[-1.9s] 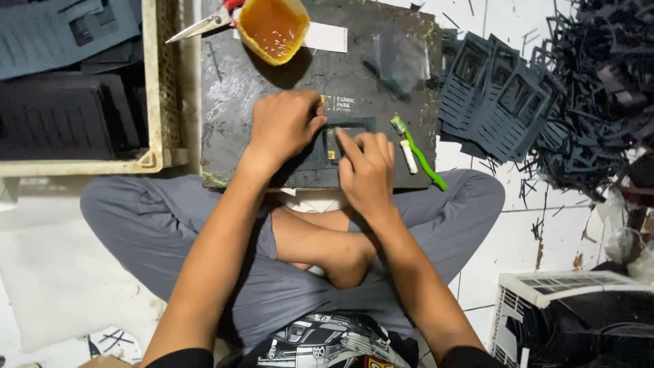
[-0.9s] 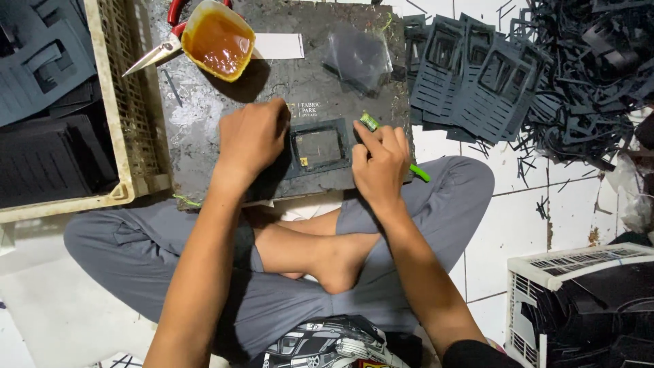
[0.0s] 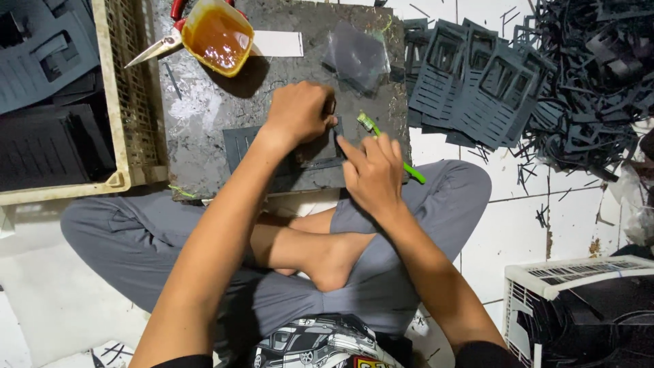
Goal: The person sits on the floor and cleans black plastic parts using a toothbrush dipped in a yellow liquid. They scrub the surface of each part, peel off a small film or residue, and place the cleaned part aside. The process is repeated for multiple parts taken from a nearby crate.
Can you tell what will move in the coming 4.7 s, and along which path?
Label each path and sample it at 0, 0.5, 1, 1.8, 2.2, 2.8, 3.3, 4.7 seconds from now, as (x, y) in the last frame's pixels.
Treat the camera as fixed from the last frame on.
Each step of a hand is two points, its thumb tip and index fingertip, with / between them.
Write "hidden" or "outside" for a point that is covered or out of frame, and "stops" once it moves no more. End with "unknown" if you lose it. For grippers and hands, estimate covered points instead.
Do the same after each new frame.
dark grey slotted panel with window: (284, 151) (283, 151) (285, 147) (284, 148) (288, 147) (303, 162) (379, 247) (493, 95)
left hand: (328, 121)/(324, 107) (328, 121)/(322, 109) (296, 166)/(293, 117) (295, 167)/(293, 122) (296, 170)/(292, 117) (272, 167)/(261, 166) (299, 245)/(301, 238) (256, 218)/(256, 210)
right hand: (350, 156)/(337, 141) (347, 178)/(334, 163) (321, 184)/(306, 167) (345, 175)/(334, 155) (366, 184)/(359, 165) (327, 211)/(317, 199) (380, 246)/(380, 220) (436, 106)/(457, 95)

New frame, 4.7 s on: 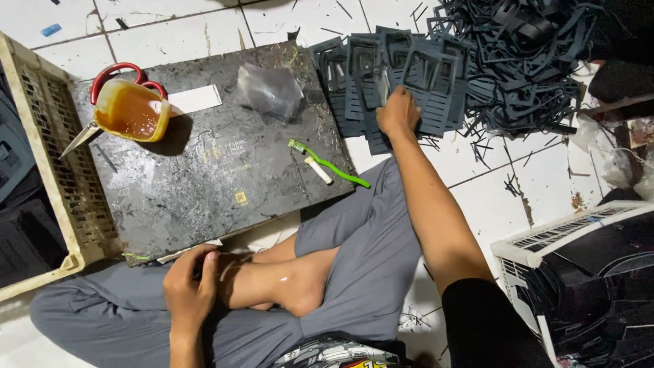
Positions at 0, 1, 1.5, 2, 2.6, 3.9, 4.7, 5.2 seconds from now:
blue-grey slotted panel with window: outside outside outside outside outside (207, 192) (201, 192) (197, 191)
white applicator stick: (319, 171) (318, 162) (302, 179) (295, 189) (298, 191) (152, 109) (134, 107) (127, 101)
left hand: (212, 256)/(211, 248) (211, 251)/(209, 272) (39, 271)/(33, 272) (22, 188)/outside outside (226, 193)/(207, 163) (218, 194)/(198, 165) (218, 194)/(196, 166)
right hand: (381, 110)/(398, 96) (319, 177)/(327, 164) (313, 189)/(311, 183) (305, 198)/(302, 190) (308, 200)/(302, 193) (169, 115)/(160, 102) (143, 94)/(149, 95) (131, 100)/(125, 93)

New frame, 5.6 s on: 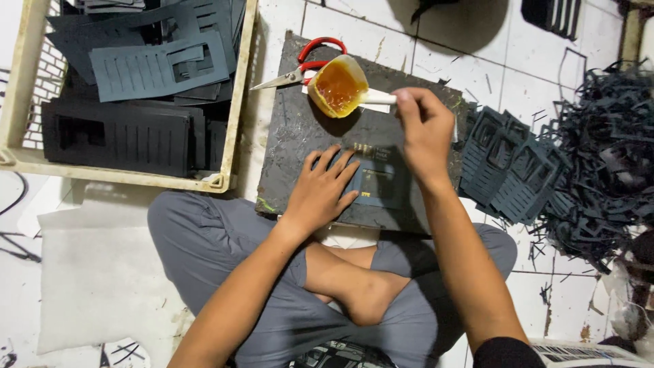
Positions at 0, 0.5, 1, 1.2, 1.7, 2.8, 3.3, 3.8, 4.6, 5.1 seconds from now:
white applicator stick: (379, 99) (462, 170) (382, 172) (380, 169) (380, 174) (377, 198) (380, 201) (375, 202) (407, 173) (350, 87)
right hand: (402, 95)/(393, 97) (480, 174)/(476, 155) (387, 176)/(386, 170) (387, 172)/(384, 167) (385, 175)/(383, 171) (383, 199)/(378, 195) (383, 206)/(381, 201) (375, 207)/(371, 201) (417, 180)/(414, 175) (350, 88)/(353, 79)

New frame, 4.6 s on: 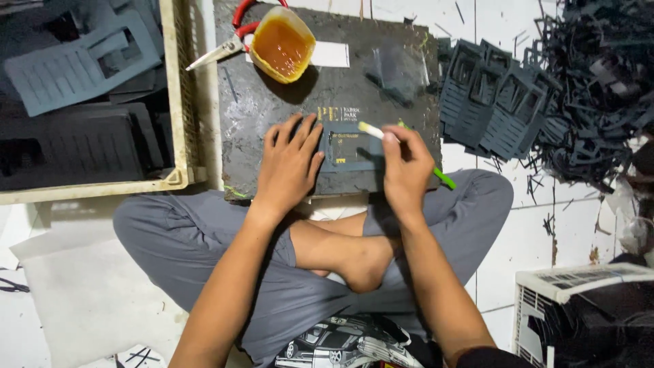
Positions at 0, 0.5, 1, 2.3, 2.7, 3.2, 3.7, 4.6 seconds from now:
white applicator stick: (375, 132) (290, 43) (313, 55) (341, 138) (373, 138) (376, 139) (367, 140) (385, 146)
right hand: (386, 137)/(383, 132) (291, 44)/(291, 33) (323, 51)/(322, 55) (345, 147)/(346, 136) (374, 146)/(376, 137) (377, 147)/(378, 140) (369, 150)/(368, 143) (389, 150)/(383, 146)

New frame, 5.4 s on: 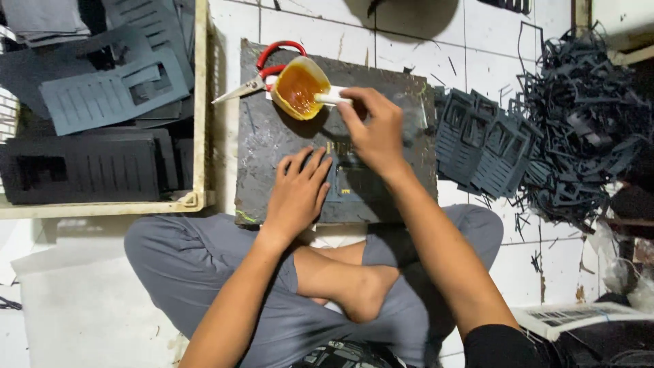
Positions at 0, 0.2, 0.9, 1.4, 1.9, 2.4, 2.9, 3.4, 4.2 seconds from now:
white applicator stick: (333, 98) (311, 83) (370, 108) (438, 171) (401, 173) (396, 168) (395, 197) (413, 211) (389, 197)
left hand: (327, 184)/(331, 159) (327, 183)/(329, 159) (327, 182)/(330, 157) (324, 177)/(329, 152) (368, 155)/(362, 148) (367, 159)/(363, 146) (368, 156)/(364, 146) (352, 155)/(350, 147) (329, 194)/(327, 154)
right hand: (340, 106)/(342, 96) (307, 84)/(311, 78) (386, 98)/(374, 103) (447, 171)/(444, 166) (406, 174)/(405, 168) (401, 170)/(400, 164) (401, 195)/(399, 192) (425, 213)/(420, 210) (389, 197)/(391, 194)

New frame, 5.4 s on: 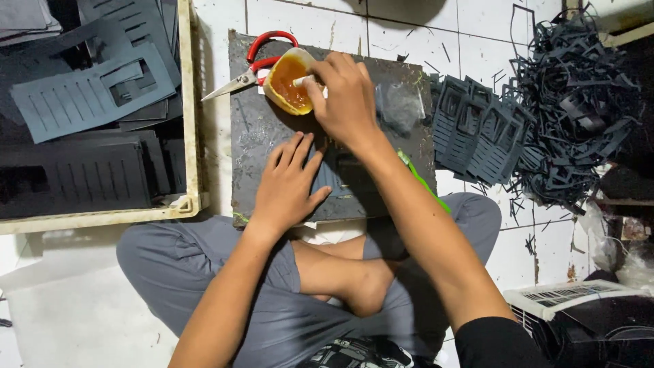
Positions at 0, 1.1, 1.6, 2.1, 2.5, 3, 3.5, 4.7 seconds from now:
blue-grey slotted panel with window: (319, 174) (325, 168) (326, 167) (325, 167) (326, 166) (327, 167) (329, 168) (341, 170)
white applicator stick: (305, 82) (370, 186) (390, 185) (388, 183) (384, 183) (409, 182) (417, 182) hidden
left hand: (327, 187)/(318, 149) (328, 186)/(322, 145) (329, 186)/(323, 145) (327, 186)/(323, 145) (329, 185)/(323, 145) (330, 186)/(324, 145) (327, 178)/(323, 142) (365, 207)/(361, 205)
right hand: (310, 79)/(312, 71) (378, 192)/(376, 185) (393, 190)/(392, 184) (391, 188)/(392, 183) (387, 188)/(385, 185) (412, 190)/(415, 187) (416, 185)/(422, 184) (379, 186)/(379, 179)

